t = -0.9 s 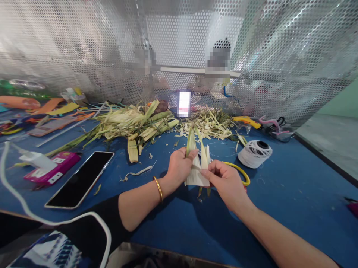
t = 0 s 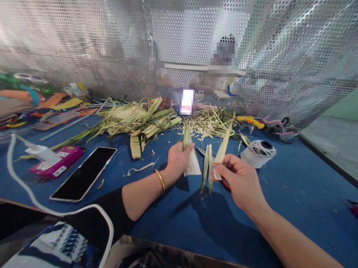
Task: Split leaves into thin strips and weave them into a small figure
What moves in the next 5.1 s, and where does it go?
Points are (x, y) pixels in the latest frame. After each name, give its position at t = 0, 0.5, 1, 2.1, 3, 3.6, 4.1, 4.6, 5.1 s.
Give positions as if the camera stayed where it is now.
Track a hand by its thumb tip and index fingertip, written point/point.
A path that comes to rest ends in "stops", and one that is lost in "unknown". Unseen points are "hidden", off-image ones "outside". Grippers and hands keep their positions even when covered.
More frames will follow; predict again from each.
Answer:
wide pale green corn husk: (190, 153) (181, 144) (192, 155) (205, 190) (206, 197) stops
thin husk strip: (222, 152) (204, 162) (211, 183) hidden hidden hidden hidden hidden hidden
left hand: (194, 144)/(188, 153) (183, 130)/(181, 138) (200, 147)/(198, 151) (214, 160)/(212, 164) (210, 161)/(211, 169) (210, 162)/(210, 169) (211, 160)/(211, 168) (212, 157)/(209, 164) (212, 154)/(206, 166)
right hand: (212, 162)/(218, 171) (224, 158)/(219, 161) (210, 164)/(202, 153) (212, 160)/(214, 160) (211, 164)/(213, 166) (211, 164)/(213, 167) (211, 162)/(213, 165) stops

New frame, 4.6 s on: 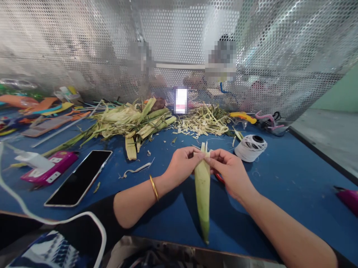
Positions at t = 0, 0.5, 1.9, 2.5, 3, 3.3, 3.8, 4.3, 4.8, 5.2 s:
wide pale green corn husk: (203, 191) (202, 191) (193, 183) (201, 174) (195, 174) (193, 172) (192, 169) (192, 169) (195, 164) (193, 163)
left hand: (206, 154)/(204, 160) (206, 151)/(201, 163) (198, 147)/(195, 158) (205, 151)/(203, 159) (201, 151)/(196, 160) (199, 150)/(194, 159) (195, 149)/(190, 158) (193, 149)/(188, 158) (204, 151)/(201, 161) (201, 148)/(198, 158)
right hand: (203, 157)/(208, 160) (205, 158)/(208, 160) (203, 160)/(209, 167) (204, 158)/(209, 164) (201, 162)/(207, 169) (195, 164)/(203, 169) (192, 168)/(200, 171) (195, 167)/(199, 170) (199, 163)/(203, 168) (196, 164)/(201, 168)

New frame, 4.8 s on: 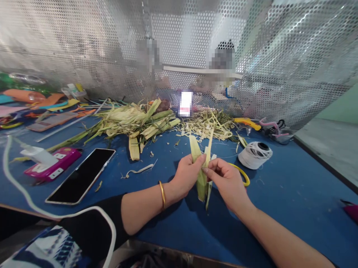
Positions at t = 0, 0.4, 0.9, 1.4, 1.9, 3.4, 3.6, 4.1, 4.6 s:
wide pale green corn husk: (200, 168) (198, 167) (197, 166) (196, 165) (198, 158) (176, 132) (166, 126) (160, 144) (160, 144)
thin husk strip: hidden hidden hidden hidden hidden (221, 136) (221, 134) (199, 156) (177, 159)
left hand: (209, 155)/(205, 165) (206, 153)/(202, 162) (202, 150)/(199, 159) (202, 151)/(197, 159) (206, 154)/(203, 162) (180, 143)/(181, 140) (164, 138)/(166, 137) (197, 143)/(200, 147) (185, 143)/(188, 143)
right hand: (203, 168)/(208, 173) (201, 169)/(205, 172) (199, 171)/(203, 173) (200, 172)/(204, 175) (200, 170)/(206, 175) (222, 153)/(222, 158) (224, 152)/(224, 157) (207, 170)/(206, 173) (196, 185)/(198, 193)

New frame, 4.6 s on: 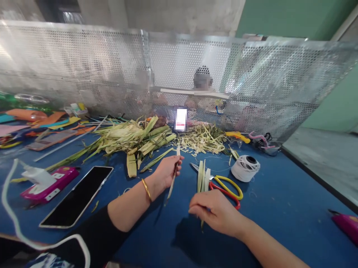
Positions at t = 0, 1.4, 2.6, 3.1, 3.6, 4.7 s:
bunch of thin husk strips: (203, 181) (190, 188) (185, 188) (191, 196) (185, 193) (185, 190)
thin husk strip: (174, 175) (178, 196) hidden hidden hidden hidden
left hand: (181, 159)/(184, 159) (200, 173)/(203, 177) (192, 172)/(194, 176) (200, 172)/(202, 181) (201, 174)/(204, 182) (195, 170)/(200, 173)
right hand: (192, 202)/(194, 210) (198, 166)/(200, 170) (205, 171)/(209, 173) (201, 167)/(203, 171) (199, 169)/(202, 174) (200, 159)/(203, 165)

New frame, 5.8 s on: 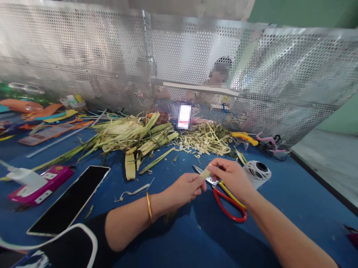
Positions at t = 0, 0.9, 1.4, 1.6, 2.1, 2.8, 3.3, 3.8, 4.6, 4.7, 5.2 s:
bunch of thin husk strips: (190, 191) (188, 181) (183, 187) (182, 183) (203, 183) (196, 174) (182, 193) (181, 189) (179, 190) (178, 190) (177, 185)
spool of white thread: (256, 174) (256, 174) (256, 174) (256, 174) (256, 174) (256, 174) (256, 174) (256, 174) (237, 169) (236, 168) (243, 169)
left hand: (205, 177)/(205, 189) (192, 165)/(198, 168) (190, 167)/(196, 170) (193, 165)/(197, 173) (205, 183)/(205, 196) (199, 174)/(198, 185) (194, 174)/(195, 178) (194, 171)/(195, 176) (190, 172)/(192, 175) (191, 171)/(192, 174) (188, 166)/(188, 169)
right hand: (208, 167)/(209, 174) (190, 213)/(184, 205) (177, 229)/(177, 226) (180, 220)/(179, 216) (205, 178)/(208, 184) (224, 164)/(220, 164) (232, 174)/(226, 174) (212, 184)/(207, 185) (228, 159)/(243, 153) (231, 161)/(243, 157) (230, 194)/(224, 181)

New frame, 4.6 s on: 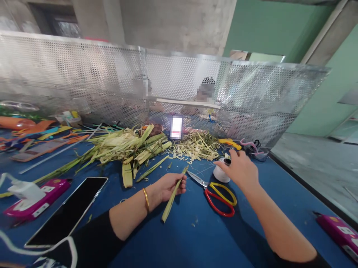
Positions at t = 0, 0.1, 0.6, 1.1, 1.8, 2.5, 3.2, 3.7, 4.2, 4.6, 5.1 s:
bunch of thin husk strips: (174, 194) (174, 194) (173, 190) (173, 189) (171, 188) (180, 192) (182, 190) (179, 193) (180, 195) (188, 183) (189, 183)
red and yellow scissors: (214, 194) (214, 194) (211, 192) (238, 211) (224, 194) (228, 213) stops
left hand: (184, 176)/(185, 179) (184, 176)/(185, 178) (182, 171)/(182, 173) (180, 171)/(182, 174) (180, 170)/(180, 173) (201, 181)/(194, 190) (199, 178)/(197, 185) (194, 177)/(198, 182) (197, 178)/(199, 184) (194, 180)/(197, 186) (197, 183)/(196, 191)
right hand: (216, 162)/(227, 156) (219, 164)/(228, 160) (220, 194)/(215, 182) (228, 212)/(226, 205) (214, 190)/(216, 195) (195, 176)/(191, 174) (197, 182)/(194, 181) (200, 178)/(202, 184) (193, 189)/(190, 189) (199, 180)/(204, 187) (207, 177)/(210, 184)

